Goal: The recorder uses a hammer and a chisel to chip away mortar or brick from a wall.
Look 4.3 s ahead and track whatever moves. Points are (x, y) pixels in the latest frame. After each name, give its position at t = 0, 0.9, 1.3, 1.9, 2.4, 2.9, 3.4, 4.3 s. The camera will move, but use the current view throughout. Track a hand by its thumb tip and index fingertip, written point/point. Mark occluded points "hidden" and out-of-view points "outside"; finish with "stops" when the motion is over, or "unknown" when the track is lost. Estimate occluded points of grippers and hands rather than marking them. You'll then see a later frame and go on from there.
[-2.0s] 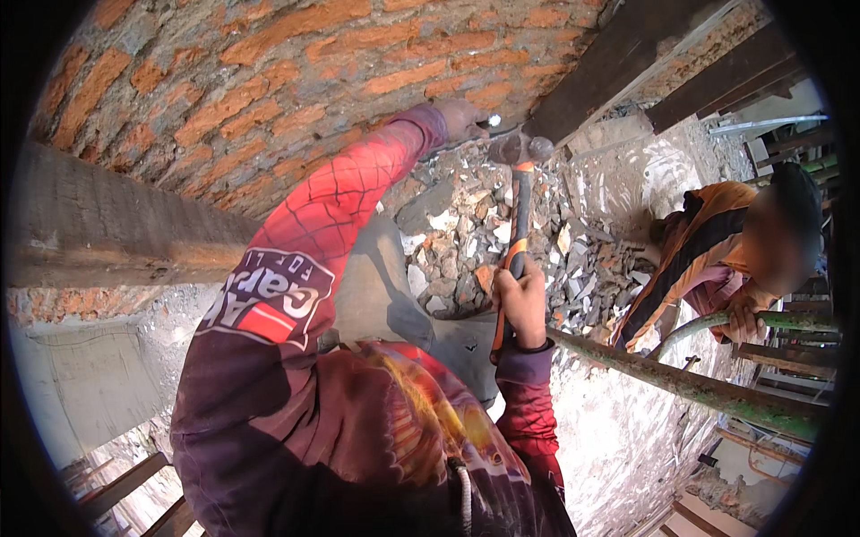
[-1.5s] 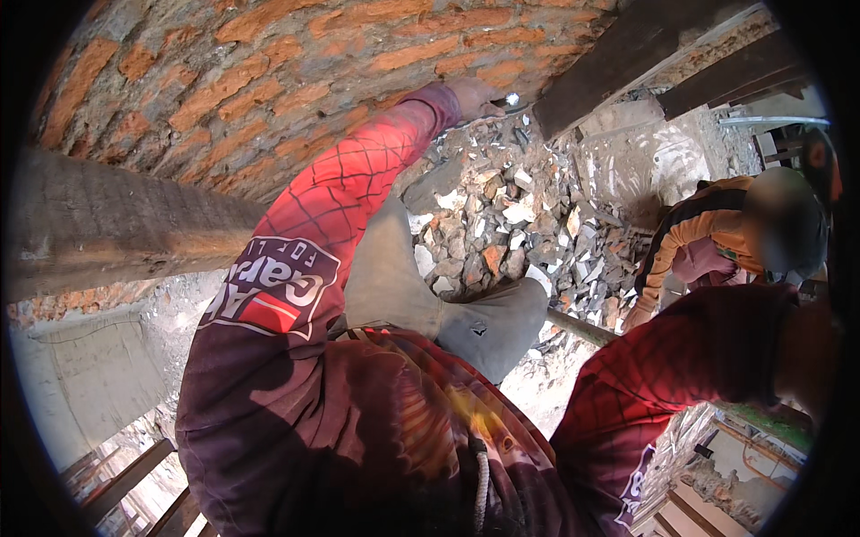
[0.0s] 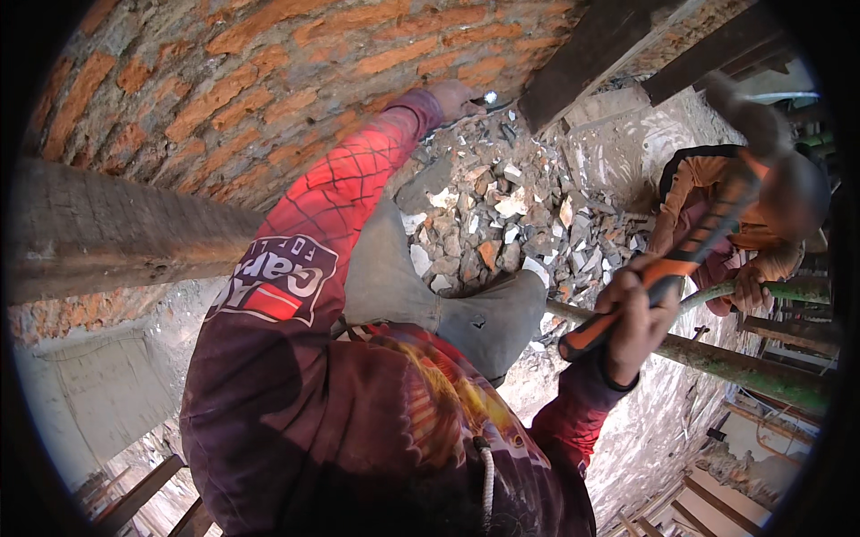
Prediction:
orange and black handled hammer: (688, 248) (509, 272) (494, 282) (493, 284) (490, 284) (558, 264) (727, 254) (549, 163)
steel rebar chisel: (481, 101) (478, 103) (494, 79) (485, 92) (497, 75) (521, 80) (525, 96) (512, 82)
left hand: (485, 114)/(484, 97) (494, 117)/(491, 93) (511, 95)/(499, 82) (512, 96)/(494, 95) (527, 50)/(511, 65) (553, 92)/(527, 90) (553, 109)/(525, 106) (542, 94)/(535, 88)
right hand: (631, 276)/(636, 259) (492, 302)/(492, 300) (480, 299)/(480, 307) (482, 287)/(480, 293) (483, 286)/(479, 293) (537, 303)/(536, 293) (685, 206)/(688, 212) (538, 175)/(547, 172)

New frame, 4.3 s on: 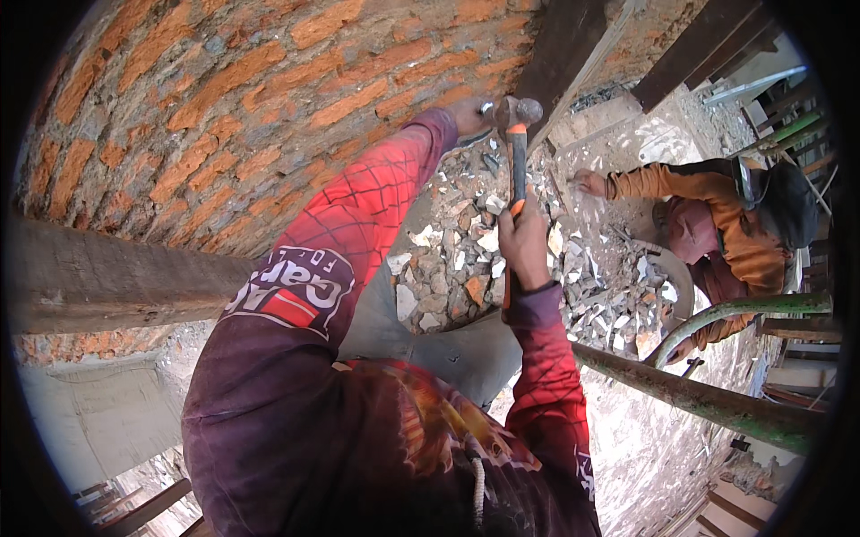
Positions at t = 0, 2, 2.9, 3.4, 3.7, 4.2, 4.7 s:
orange and black handled hammer: (516, 195) (768, 140) (495, 209) (502, 223) (505, 229) (731, 249) (477, 288)
steel rebar chisel: (481, 111) (494, 120) (479, 122) (492, 125) (485, 123) (460, 125) (460, 125)
left hand: (512, 121)/(507, 115) (516, 128)/(495, 131) (508, 135)/(500, 132) (496, 136)/(498, 119) (489, 134)/(490, 121) outside outside
right hand: (505, 209)/(515, 204) (718, 169)/(709, 155) (497, 225)/(497, 223) unknown

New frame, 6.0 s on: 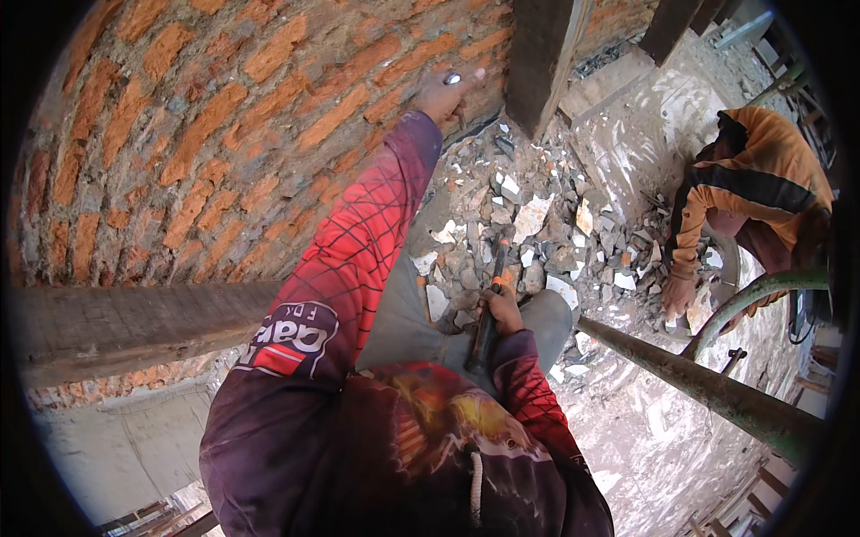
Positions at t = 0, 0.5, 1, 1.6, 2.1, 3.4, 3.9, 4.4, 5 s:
orange and black handled hammer: (493, 289) (492, 289) (520, 270) (488, 197) (504, 281) (475, 303) stops
steel rebar chisel: (453, 91) (423, 128) (454, 92) (455, 104) (440, 99) (203, 98) (233, 94) (260, 92) (278, 92)
left hand: (468, 70)/(449, 81) (428, 117)/(423, 127) (475, 94)/(460, 82) (471, 102)/(463, 90) (445, 72)/(442, 81) (262, 37)/(264, 36) unknown
right hand: (484, 290)/(484, 293) (483, 290)/(485, 289) (512, 260)/(518, 259) (506, 210)/(517, 156) (502, 275)/(513, 246) (460, 221)/(473, 215) (426, 178)/(426, 170) (455, 186)/(450, 179) (598, 188)/(604, 186)

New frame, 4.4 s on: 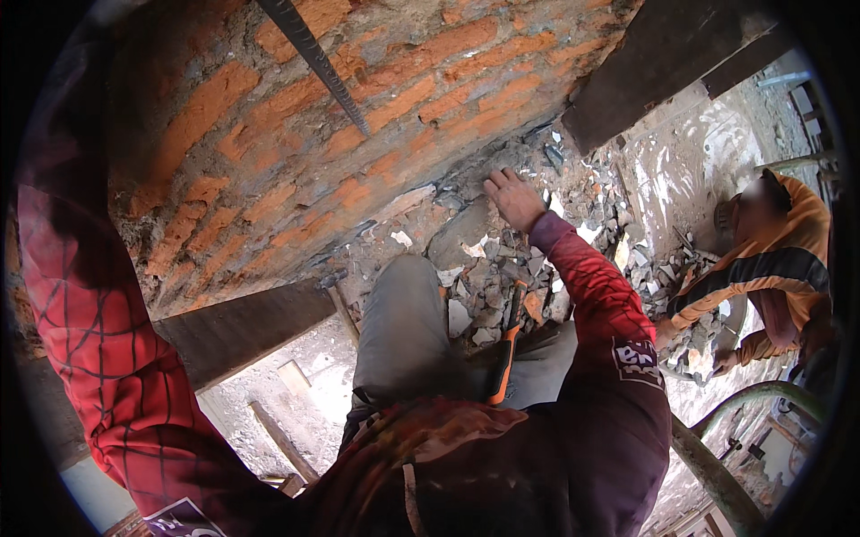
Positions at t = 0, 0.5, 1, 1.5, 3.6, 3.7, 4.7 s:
orange and black handled hammer: (509, 336) (509, 336) (509, 336) (509, 336) (530, 390) (542, 398) (473, 475)
steel rebar chisel: (318, 80) (336, 77) (343, 86) (344, 89) (345, 203) (347, 201) (410, 204)
right hand: (497, 197)/(492, 188) (646, 230)/(653, 229) (595, 232)/(605, 220) (537, 151)/(537, 129) (530, 370)/(535, 356) (534, 381)/(542, 363) (514, 438)/(526, 419)

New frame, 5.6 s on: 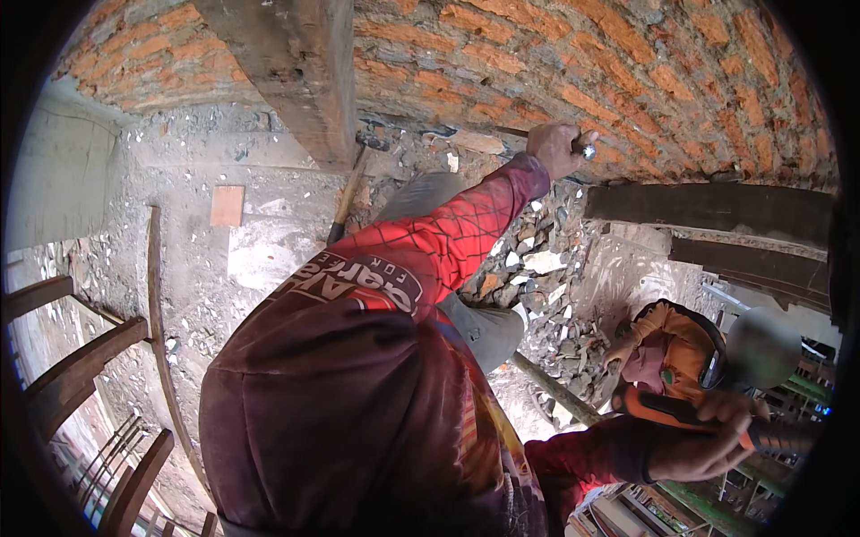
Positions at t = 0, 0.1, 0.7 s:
orange and black handled hammer: (752, 430) (753, 441) (695, 354)
right hand: (695, 360)/(693, 346) (763, 411)/(758, 390) (669, 347)/(675, 339)

